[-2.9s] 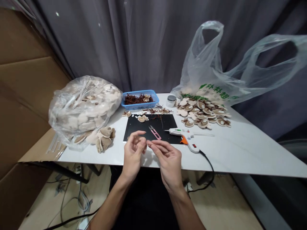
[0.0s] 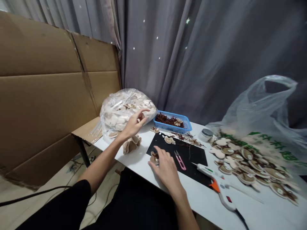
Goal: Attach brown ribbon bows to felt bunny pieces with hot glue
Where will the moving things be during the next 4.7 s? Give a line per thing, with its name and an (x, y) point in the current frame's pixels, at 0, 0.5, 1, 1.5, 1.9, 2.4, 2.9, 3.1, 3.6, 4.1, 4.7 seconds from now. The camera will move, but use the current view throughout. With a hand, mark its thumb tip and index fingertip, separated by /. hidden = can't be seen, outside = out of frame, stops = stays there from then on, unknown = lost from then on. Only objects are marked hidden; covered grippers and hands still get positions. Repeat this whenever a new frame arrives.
plain tan felt bunny: hidden hidden (138, 133) (172, 162) (173, 166) (173, 165) (170, 165) (171, 166) (174, 167) (173, 166) (172, 165)
left hand: (149, 119)/(151, 114) (146, 127)/(145, 120) (139, 137)/(142, 134) (166, 162)/(175, 166) (171, 167)/(176, 165) (170, 168)/(178, 167) (168, 168)/(174, 168) (168, 168)/(173, 167) (172, 169)/(174, 169) (173, 170)/(175, 169) (173, 171)/(175, 169)
right hand: (153, 160)/(154, 149) (225, 142)/(235, 132) (188, 155)/(183, 153) (175, 168)/(171, 160) (176, 171)/(174, 156) (176, 172)/(172, 154) (176, 173)/(171, 157) (176, 173)/(170, 157) (178, 170)/(177, 165) (176, 171)/(175, 166) (176, 172)/(172, 169)

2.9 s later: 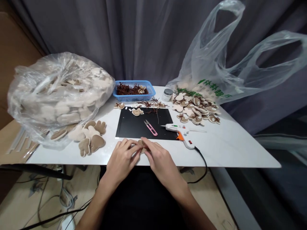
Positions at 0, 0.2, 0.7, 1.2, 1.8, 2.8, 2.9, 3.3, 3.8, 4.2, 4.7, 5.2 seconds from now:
right hand: (147, 150)/(138, 138) (147, 150)/(137, 139) (148, 148)/(146, 143) (147, 149)/(144, 145) (147, 150)/(142, 150) (147, 150)/(145, 145) (147, 150)/(144, 145) (146, 149)/(142, 145) (146, 149)/(143, 143) (147, 149)/(145, 151) (146, 149)/(142, 151) (146, 148)/(146, 154)

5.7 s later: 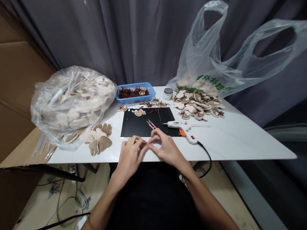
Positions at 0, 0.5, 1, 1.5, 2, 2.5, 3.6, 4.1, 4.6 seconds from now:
plain tan felt bunny: (144, 144) hidden hidden hidden (148, 150) (147, 150) (147, 148) (141, 144) (161, 130)
thin tan thread: (159, 116) (159, 116) (159, 116) (159, 116) hidden hidden hidden (162, 131) (164, 145)
left hand: (147, 146)/(147, 146) (146, 146)/(145, 147) (144, 148)/(147, 148) (144, 150)/(148, 149) (143, 149)/(148, 150) (144, 151)/(149, 150) (144, 149)/(148, 147) (144, 143)/(145, 144) (162, 130)/(163, 131)
right hand: (149, 145)/(152, 139) (148, 147)/(151, 139) (147, 146)/(149, 141) (148, 148)/(146, 142) (152, 112)/(155, 111) (153, 106)/(160, 108) (170, 122)/(178, 127) (163, 140)/(164, 147) (166, 141)/(161, 144)

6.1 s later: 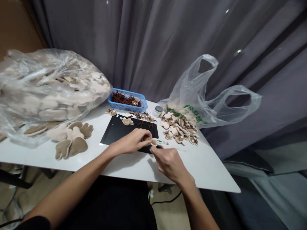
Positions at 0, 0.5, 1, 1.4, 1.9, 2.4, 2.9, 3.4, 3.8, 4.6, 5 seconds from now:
left hand: (154, 141)/(153, 144) (153, 142)/(152, 144) (154, 139)/(153, 141) (155, 143)/(155, 144) (156, 136)/(153, 137) (155, 137)/(152, 137) (155, 140)/(151, 139) (153, 142)/(149, 132) (154, 142)/(149, 134) (153, 145)/(151, 135) (154, 144)/(152, 136)
right hand: (160, 152)/(152, 155) (159, 137)/(155, 141) (156, 149)/(153, 155) (160, 137)/(158, 143) (154, 140)/(152, 147) (156, 144)/(156, 150) (151, 145)/(148, 149) (156, 146)/(155, 152) (156, 144)/(149, 144) (154, 141)/(153, 145) (150, 140)/(153, 144)

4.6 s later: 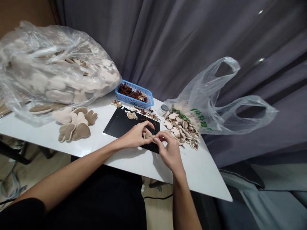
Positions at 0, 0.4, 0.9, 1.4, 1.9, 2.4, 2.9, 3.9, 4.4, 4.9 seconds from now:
plain tan felt bunny: (150, 136) (150, 135) (149, 135) (149, 136) (150, 135) (147, 134) (138, 111) (140, 116) stops
pink thread snips: (146, 137) (146, 137) (146, 137) (146, 137) (146, 137) (146, 137) (146, 137) (153, 124) (147, 126) (145, 123)
left hand: (155, 141)/(154, 131) (156, 140)/(155, 132) (156, 138)/(154, 134) (154, 141)/(154, 138) (156, 140)/(155, 135) (157, 135)/(150, 129) (146, 112)/(139, 106) (146, 116)/(142, 111) (147, 117)/(142, 114) (146, 116)/(142, 111)
right hand: (156, 137)/(154, 141) (152, 136)/(154, 140) (155, 137)/(154, 139) (153, 138)/(153, 140) (153, 133)/(155, 132) (165, 135)/(163, 133) (156, 130)/(154, 132) (151, 115)/(145, 126) (147, 115)/(142, 127) (147, 112)/(142, 126)

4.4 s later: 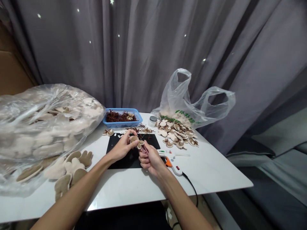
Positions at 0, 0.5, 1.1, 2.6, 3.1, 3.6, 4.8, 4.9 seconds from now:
plain tan felt bunny: (136, 141) (135, 140) (134, 141) (139, 143) (138, 146) (139, 147) stops
pink thread snips: (145, 149) (141, 147) (140, 146) (142, 160) stops
left hand: (142, 140)/(137, 137) (141, 139)/(136, 135) (140, 140)/(136, 137) (143, 143)/(142, 141) (144, 144)/(143, 142) (145, 146)/(144, 144) (146, 149)/(145, 145) (146, 149)/(144, 145)
right hand: (142, 136)/(142, 150) (141, 134)/(141, 148) (140, 135)/(140, 150) (144, 142)/(142, 145) (144, 145)/(141, 150) (142, 146)/(142, 149) (145, 146)/(145, 150) (145, 147)/(145, 150)

